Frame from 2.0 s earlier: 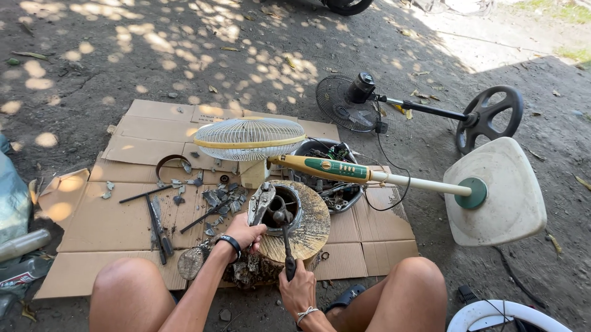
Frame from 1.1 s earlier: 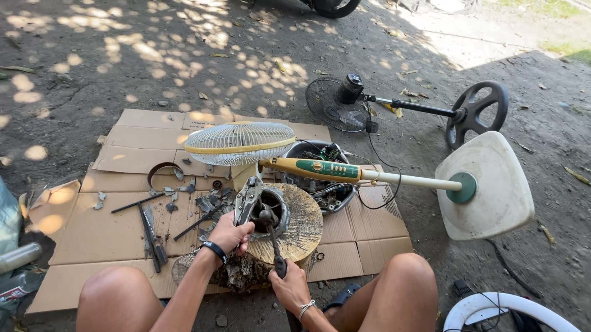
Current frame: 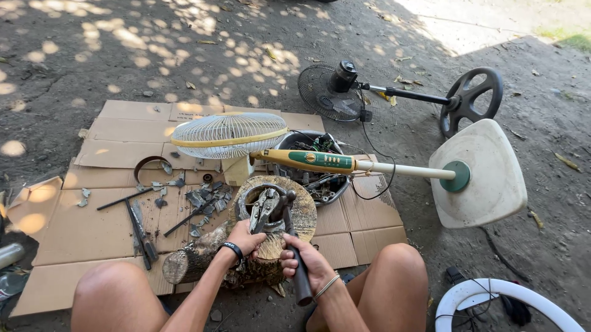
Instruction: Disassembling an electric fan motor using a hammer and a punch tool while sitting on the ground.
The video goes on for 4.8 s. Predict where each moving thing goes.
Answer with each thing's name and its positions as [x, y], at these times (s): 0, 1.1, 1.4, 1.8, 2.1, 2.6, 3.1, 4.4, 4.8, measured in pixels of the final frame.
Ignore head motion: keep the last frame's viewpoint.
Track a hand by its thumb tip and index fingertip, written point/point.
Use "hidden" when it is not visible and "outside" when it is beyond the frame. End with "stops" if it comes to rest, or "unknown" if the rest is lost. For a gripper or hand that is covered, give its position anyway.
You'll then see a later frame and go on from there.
ball-peen hammer: [292, 238] [289, 248] [287, 247] [285, 241] [289, 243] [290, 247] [287, 248] [308, 236] [306, 237]
locking pliers: [262, 210] [259, 208] [245, 217] [249, 222] [247, 222] [266, 228] [266, 231] [231, 198] [235, 199]
left hand: [263, 237]/[262, 235] [262, 231]/[260, 227] [245, 245]/[244, 239] [250, 248]/[250, 247] [249, 248]/[248, 248] [256, 251]/[245, 218] [253, 255]/[256, 220] [237, 216]/[227, 212] [243, 215]/[233, 212]
right hand: [289, 235]/[288, 245] [281, 257]/[282, 260] [278, 255]/[279, 254] [275, 239]/[279, 245] [279, 250]/[281, 256] [280, 255]/[282, 258] [279, 262]/[281, 259] [298, 242]/[303, 244] [297, 245]/[301, 246]

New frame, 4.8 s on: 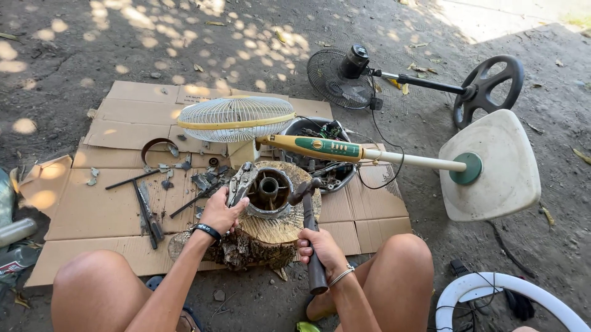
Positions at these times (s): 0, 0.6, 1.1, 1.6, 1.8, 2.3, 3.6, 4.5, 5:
ball-peen hammer: [310, 226] [309, 229] [309, 226] [280, 209] [293, 225] [311, 208] [322, 174] [312, 219] [357, 157]
locking pliers: [240, 184] [244, 189] [250, 188] [252, 187] [249, 187] [256, 187] [261, 188] [262, 188] [266, 189]
left hand: [247, 201]/[238, 198] [250, 204]/[240, 204] [254, 206]/[245, 201] [255, 207]/[243, 201] [251, 207]/[241, 202] [257, 206]/[243, 193] [260, 209]/[249, 205] [260, 209]/[250, 205] [263, 210]/[254, 205]
right hand: [301, 234]/[304, 234] [299, 237]/[303, 236] [295, 244]/[300, 241] [272, 231]/[275, 219] [285, 243]/[285, 233] [292, 233]/[300, 224] [294, 212]/[301, 203] [298, 235]/[300, 229] [343, 178]/[340, 164]

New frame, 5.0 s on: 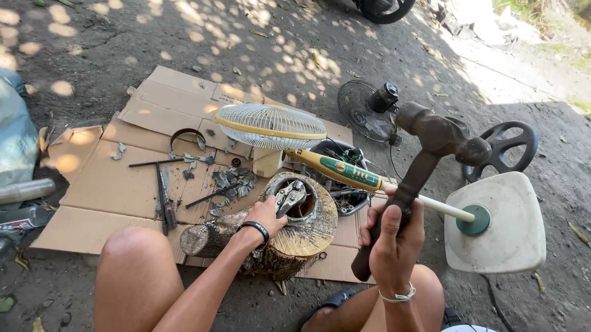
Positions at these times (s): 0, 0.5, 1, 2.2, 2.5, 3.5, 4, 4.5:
ball-peen hammer: [408, 189] [330, 233] [333, 234] [323, 243] [322, 239] [308, 232] [308, 238] [307, 237]
locking pliers: [289, 198] [281, 196] [290, 201] [271, 199] [277, 207] [283, 205] [284, 211] [264, 195]
round metal motor housing: [295, 201] [292, 203] [293, 202] [283, 195] [282, 193] [289, 192] stops
left hand: [282, 218]/[274, 212] [274, 217]/[267, 210] [282, 220]/[273, 212] [264, 219]/[258, 216] [270, 230]/[265, 219] [276, 225]/[270, 222] [276, 231]/[269, 228] [258, 215]/[254, 214]
right hand: [392, 207]/[387, 192] [323, 233]/[319, 228] [325, 235]/[323, 237] [314, 241]/[313, 243] [313, 236]/[313, 241] [301, 230]/[303, 236] stops

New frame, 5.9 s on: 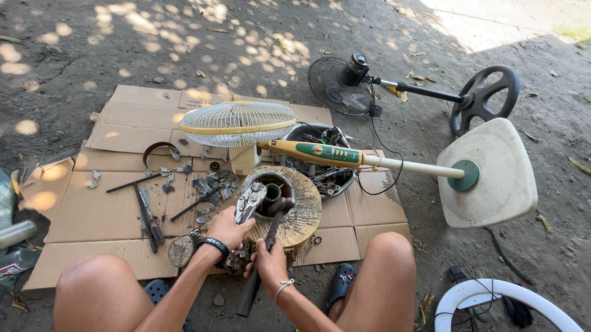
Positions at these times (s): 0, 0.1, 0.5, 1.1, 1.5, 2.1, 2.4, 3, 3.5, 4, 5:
ball-peen hammer: [268, 243] [268, 246] [271, 242] [284, 233] [268, 246] [283, 239] [289, 235] [295, 247] [296, 251] stops
right hand: [260, 242]/[260, 244] [259, 241]/[259, 245] [261, 237]/[264, 243] [271, 234]/[274, 234] [259, 254]/[265, 248] [271, 242]/[276, 240] [277, 237]/[282, 236] [286, 244]/[289, 245] [291, 249]/[287, 249] stops

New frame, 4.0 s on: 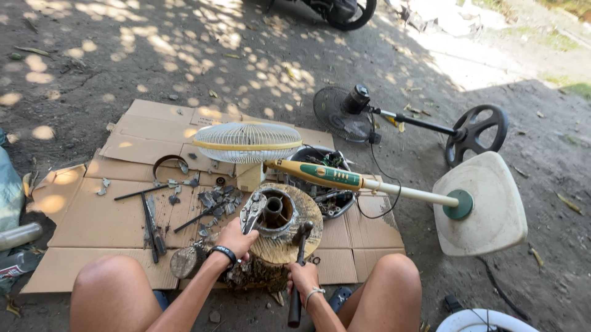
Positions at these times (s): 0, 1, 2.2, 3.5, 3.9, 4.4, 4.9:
ball-peen hammer: [299, 266] [298, 267] [295, 245] [312, 236] [299, 245] [307, 244] [331, 217]
locking pliers: [253, 213] [255, 216] [265, 222] [265, 220] [264, 224] [260, 214] [260, 215]
left hand: [253, 234]/[247, 233] [258, 240]/[252, 237] [264, 248]/[255, 241] [264, 245]/[255, 237] [264, 248]/[254, 239] [260, 240]/[252, 232] [260, 239]/[252, 233]
right hand: [291, 265]/[291, 270] [291, 266]/[291, 266] [289, 242]/[291, 242] [300, 236]/[301, 237] [294, 248]/[296, 249] [298, 246]/[298, 248] [317, 223]/[317, 227]

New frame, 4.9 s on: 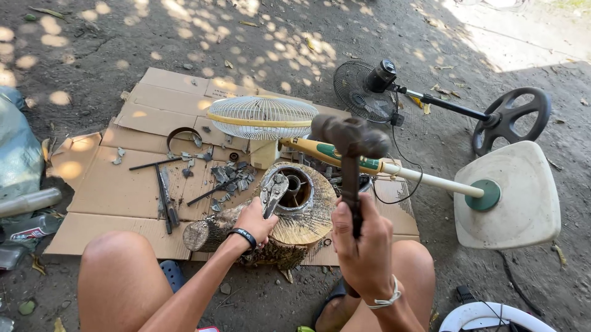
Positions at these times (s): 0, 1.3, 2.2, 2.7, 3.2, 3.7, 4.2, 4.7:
ball-peen hammer: [351, 201] [323, 229] [323, 231] [326, 226] [313, 193] [316, 236] [318, 229] [311, 233]
locking pliers: [273, 195] [266, 187] [271, 189] [271, 187] [275, 190] [272, 193] [277, 202] [263, 188]
right hand: [336, 207]/[336, 210] [317, 224]/[313, 233] [320, 222]/[314, 228] [315, 219]/[317, 228] [301, 196]/[305, 199] [308, 232]/[313, 242] [311, 224]/[310, 230] [306, 224]/[305, 232]

